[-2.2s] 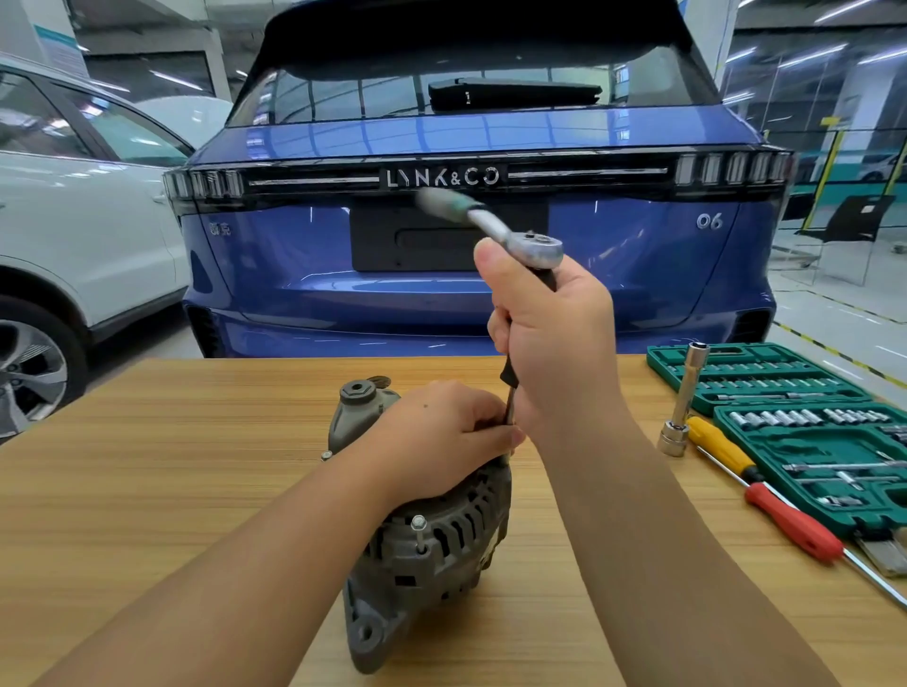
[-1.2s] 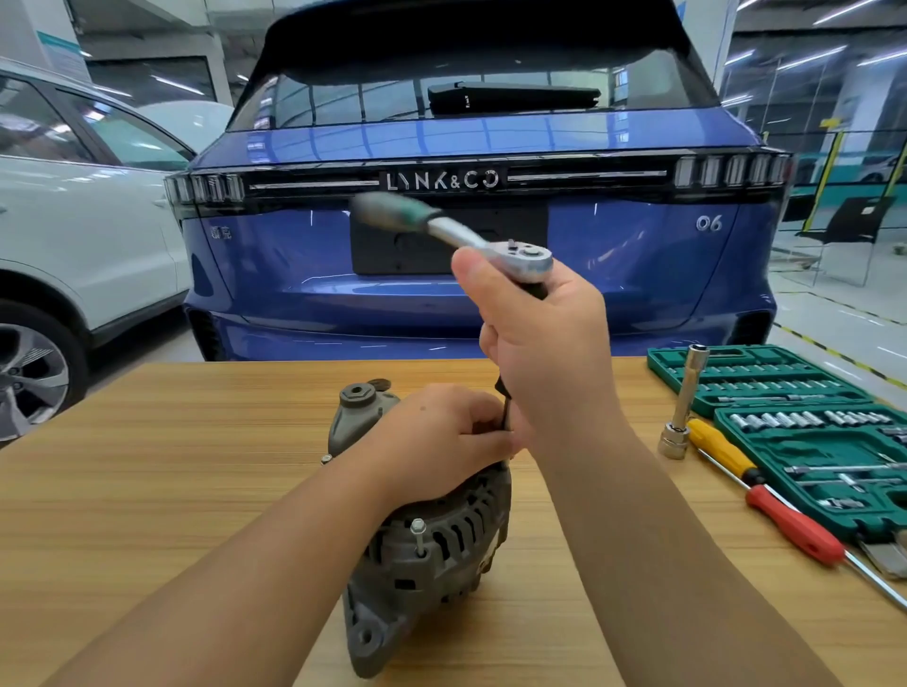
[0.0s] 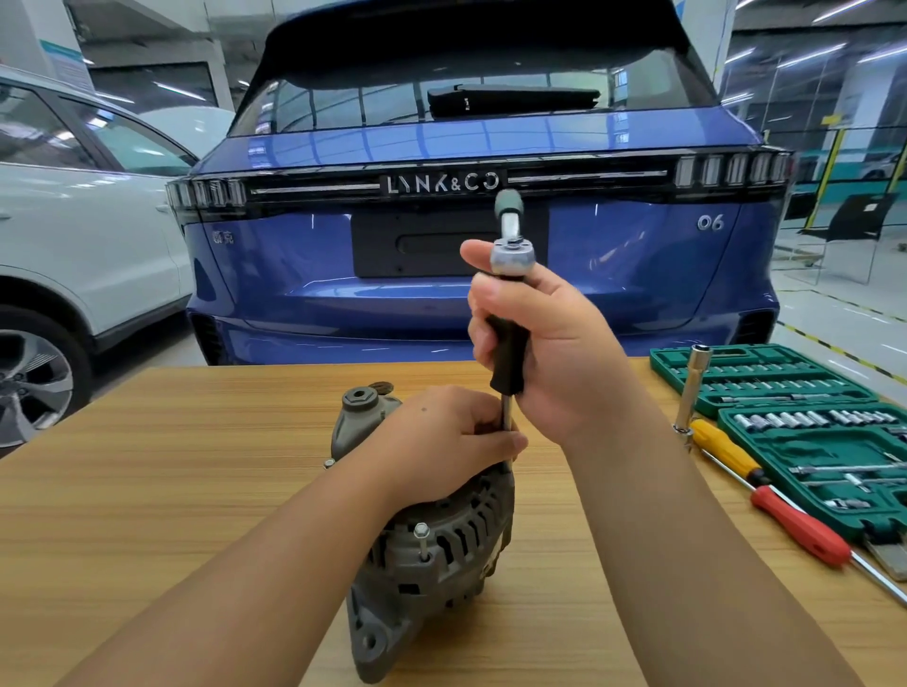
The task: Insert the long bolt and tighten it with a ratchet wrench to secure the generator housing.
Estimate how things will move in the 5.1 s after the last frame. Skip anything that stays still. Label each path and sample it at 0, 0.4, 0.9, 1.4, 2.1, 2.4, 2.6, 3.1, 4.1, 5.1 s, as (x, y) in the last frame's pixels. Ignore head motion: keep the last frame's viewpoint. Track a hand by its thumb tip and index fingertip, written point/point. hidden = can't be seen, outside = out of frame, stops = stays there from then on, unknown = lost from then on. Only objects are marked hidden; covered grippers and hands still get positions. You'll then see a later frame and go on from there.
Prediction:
ratchet wrench with green-grey handle and black extension driver: (512, 255) (494, 261) (512, 253) (507, 259) (521, 253) (512, 257) (511, 259) (510, 253) (520, 258) (507, 261)
right hand: (467, 290)/(462, 262) (484, 299)/(471, 243) (458, 267)/(458, 273) (508, 285)/(482, 220) (484, 288)/(487, 239) (510, 283)/(484, 226) (569, 233)/(475, 228) (471, 286)/(481, 239) (471, 283)/(485, 233) (465, 282)/(484, 218)

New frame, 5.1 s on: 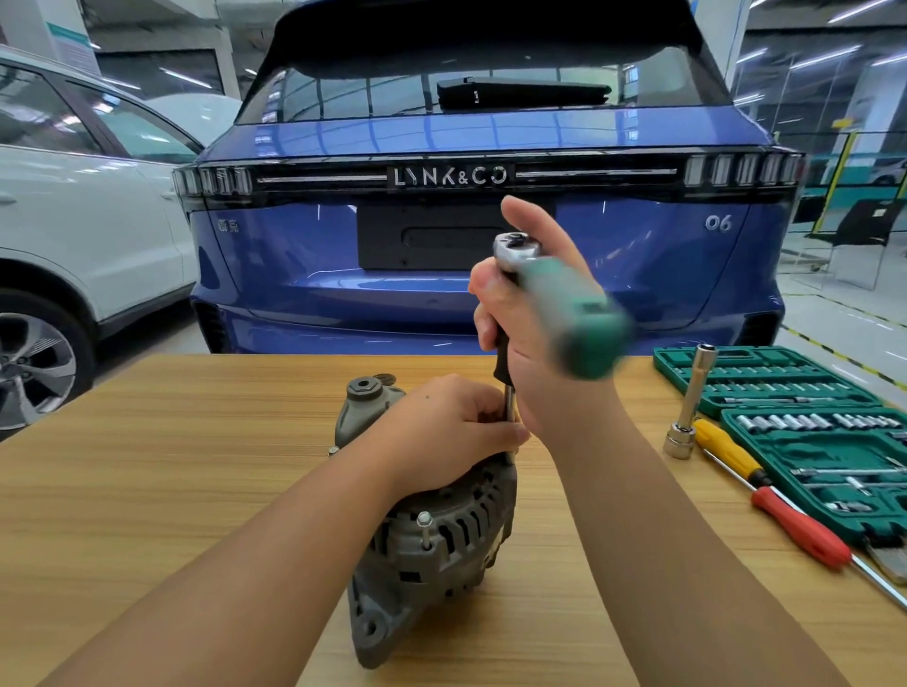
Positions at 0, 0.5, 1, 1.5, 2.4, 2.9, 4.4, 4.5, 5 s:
ratchet wrench with green-grey handle and black extension driver: (517, 252) (551, 249) (514, 250) (554, 248) (548, 249) (513, 255) (501, 253) (512, 251) (542, 246)
right hand: (474, 273)/(495, 208) (500, 250)/(507, 264) (489, 281)/(498, 204) (495, 261)/(492, 243) (488, 263)/(486, 229) (514, 255)/(486, 212) (472, 279)/(484, 204) (494, 280)/(496, 205) (489, 259)/(485, 242)

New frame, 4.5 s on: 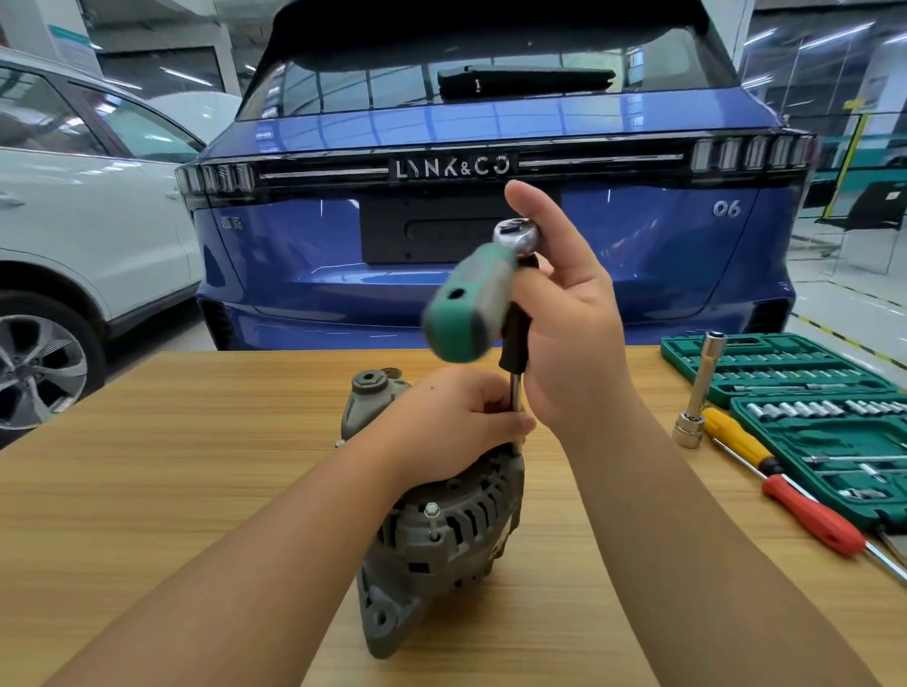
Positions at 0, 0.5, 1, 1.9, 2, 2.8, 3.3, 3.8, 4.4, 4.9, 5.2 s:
ratchet wrench with green-grey handle and black extension driver: (516, 238) (547, 233) (522, 241) (518, 240) (514, 243) (503, 242) (546, 233) (529, 239) (536, 240) (518, 240) (548, 233)
right hand: (498, 268)/(499, 191) (493, 247)/(489, 231) (510, 242)/(492, 195) (512, 256)/(494, 196) (521, 223)/(485, 198) (487, 275)/(486, 194) (490, 255)/(494, 236) (532, 240)/(500, 197) (479, 255)/(499, 194) (526, 223)/(497, 215) (494, 259)/(487, 236)

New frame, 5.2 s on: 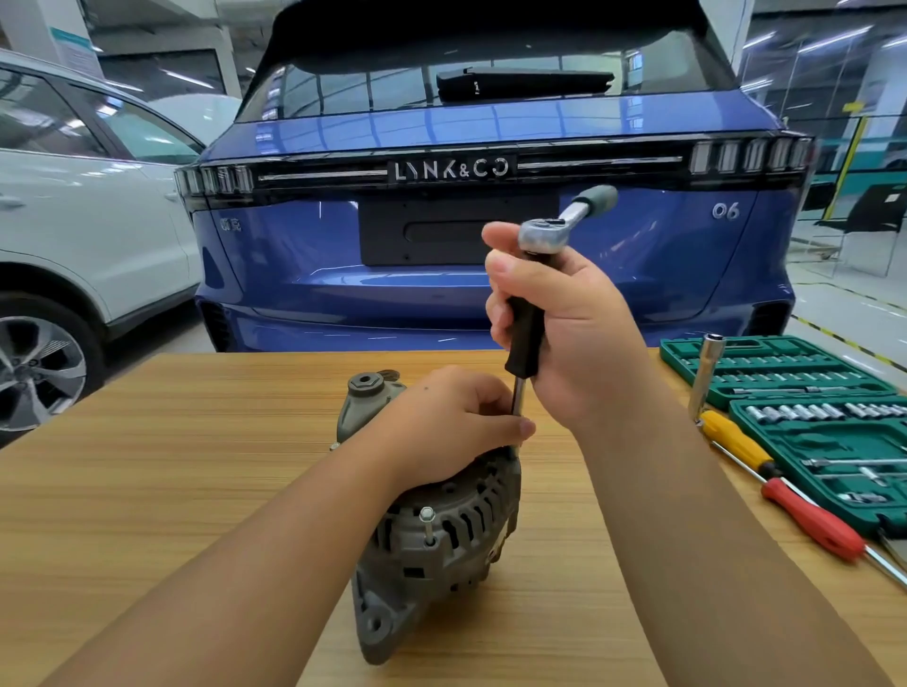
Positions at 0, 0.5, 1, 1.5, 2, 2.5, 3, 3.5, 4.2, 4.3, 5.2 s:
ratchet wrench with green-grey handle and black extension driver: (544, 235) (519, 243) (552, 236) (516, 246) (540, 238) (516, 244) (527, 238) (518, 246) (518, 246) (518, 244) (498, 259)
left hand: (533, 417)/(520, 430) (530, 417)/(522, 431) (535, 419)/(522, 431) (530, 418)/(522, 429) (533, 416)/(522, 431) (531, 418)/(523, 427) (532, 417)/(522, 431) (530, 419)/(520, 430) (531, 418)/(525, 430) (532, 417)/(521, 430) (532, 429)/(497, 433)
right hand: (489, 261)/(482, 238) (524, 264)/(486, 198) (493, 253)/(493, 225) (523, 246)/(483, 200) (488, 259)/(498, 210) (532, 224)/(487, 208) (477, 269)/(492, 205) (514, 223)/(490, 216) (517, 265)/(485, 206) (551, 240)/(483, 209) (480, 254)/(437, 236)

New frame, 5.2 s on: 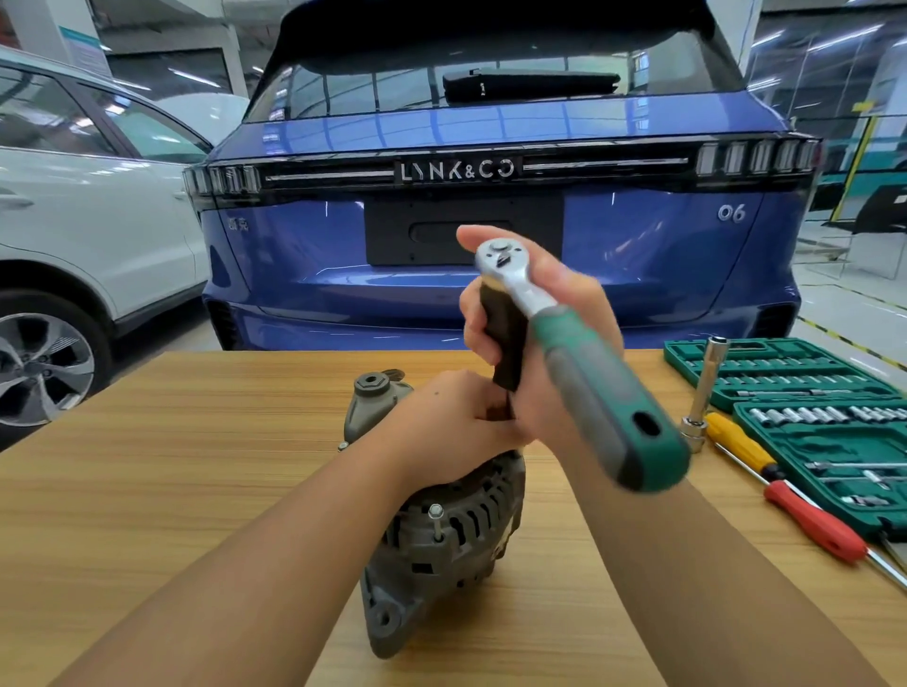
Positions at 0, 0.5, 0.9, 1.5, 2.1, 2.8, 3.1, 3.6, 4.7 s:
ratchet wrench with green-grey handle and black extension driver: (505, 263) (540, 241) (493, 260) (553, 237) (519, 246) (513, 248) (554, 241) (519, 245) (530, 243)
left hand: (537, 430)/(502, 434) (536, 418)/(523, 436) (528, 422)/(519, 428) (539, 418)/(524, 437) (537, 417)/(533, 429) (532, 419)/(526, 433) (539, 420)/(530, 434) (536, 416)/(534, 428) (535, 414)/(526, 433)
right hand: (487, 258)/(446, 241) (486, 283)/(489, 233) (455, 301)/(460, 239) (495, 248)/(492, 249) (538, 219)/(488, 213) (495, 273)/(486, 207) (507, 236)/(503, 251) (483, 265)/(487, 210) (570, 240)/(503, 214)

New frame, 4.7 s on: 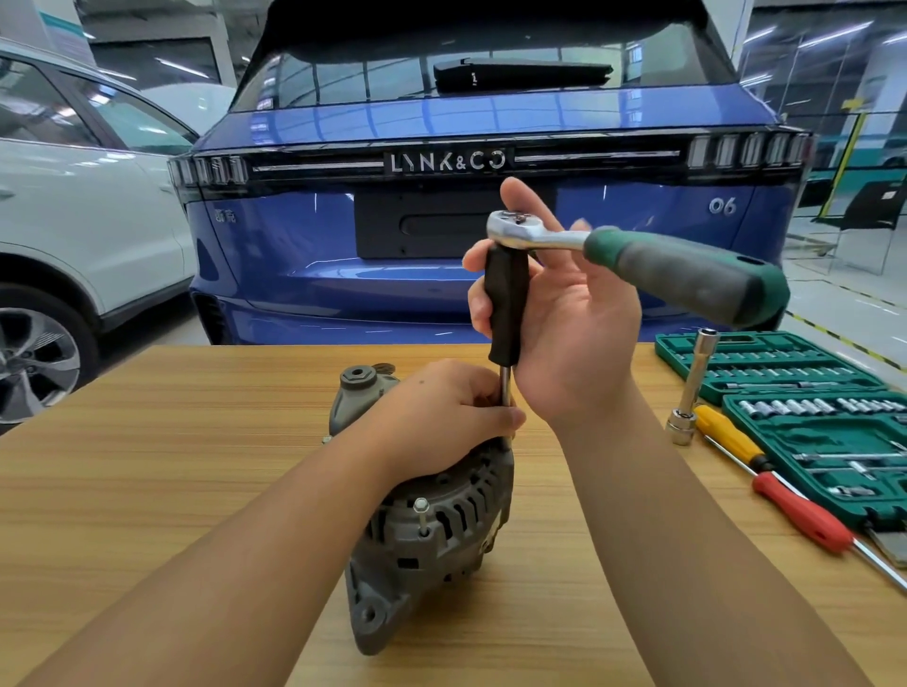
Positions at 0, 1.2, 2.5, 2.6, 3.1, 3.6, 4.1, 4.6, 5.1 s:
ratchet wrench with green-grey handle and black extension driver: (516, 229) (562, 225) (519, 231) (519, 232) (553, 228) (522, 232) (540, 228) (521, 233) (530, 234)
right hand: (556, 226)/(488, 200) (506, 232)/(507, 243) (484, 257)/(496, 195) (506, 246)/(490, 189) (497, 240)/(499, 202) (536, 208)/(489, 187) (487, 252)/(499, 205) (549, 208)/(492, 197) (473, 250)/(494, 178)

